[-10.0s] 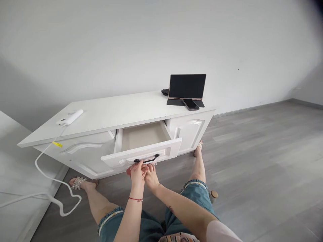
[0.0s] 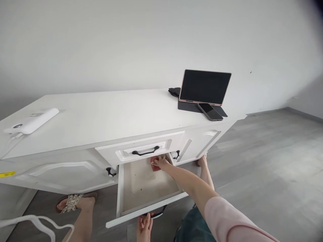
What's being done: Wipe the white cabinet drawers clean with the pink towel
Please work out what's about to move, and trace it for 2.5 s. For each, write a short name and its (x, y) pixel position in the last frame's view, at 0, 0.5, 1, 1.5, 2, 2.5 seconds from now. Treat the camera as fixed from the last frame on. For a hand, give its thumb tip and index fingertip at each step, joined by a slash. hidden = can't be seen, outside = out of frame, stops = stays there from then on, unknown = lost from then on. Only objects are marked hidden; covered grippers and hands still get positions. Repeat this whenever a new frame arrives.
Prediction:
pink towel: hidden (160, 188) (160, 187) (158, 207) (120, 229) (122, 227)
left hand: (149, 215)/(143, 214) (149, 213)/(145, 214) (151, 216)/(147, 220) (151, 217)/(146, 223) (150, 218)/(149, 216) (148, 219)/(145, 214)

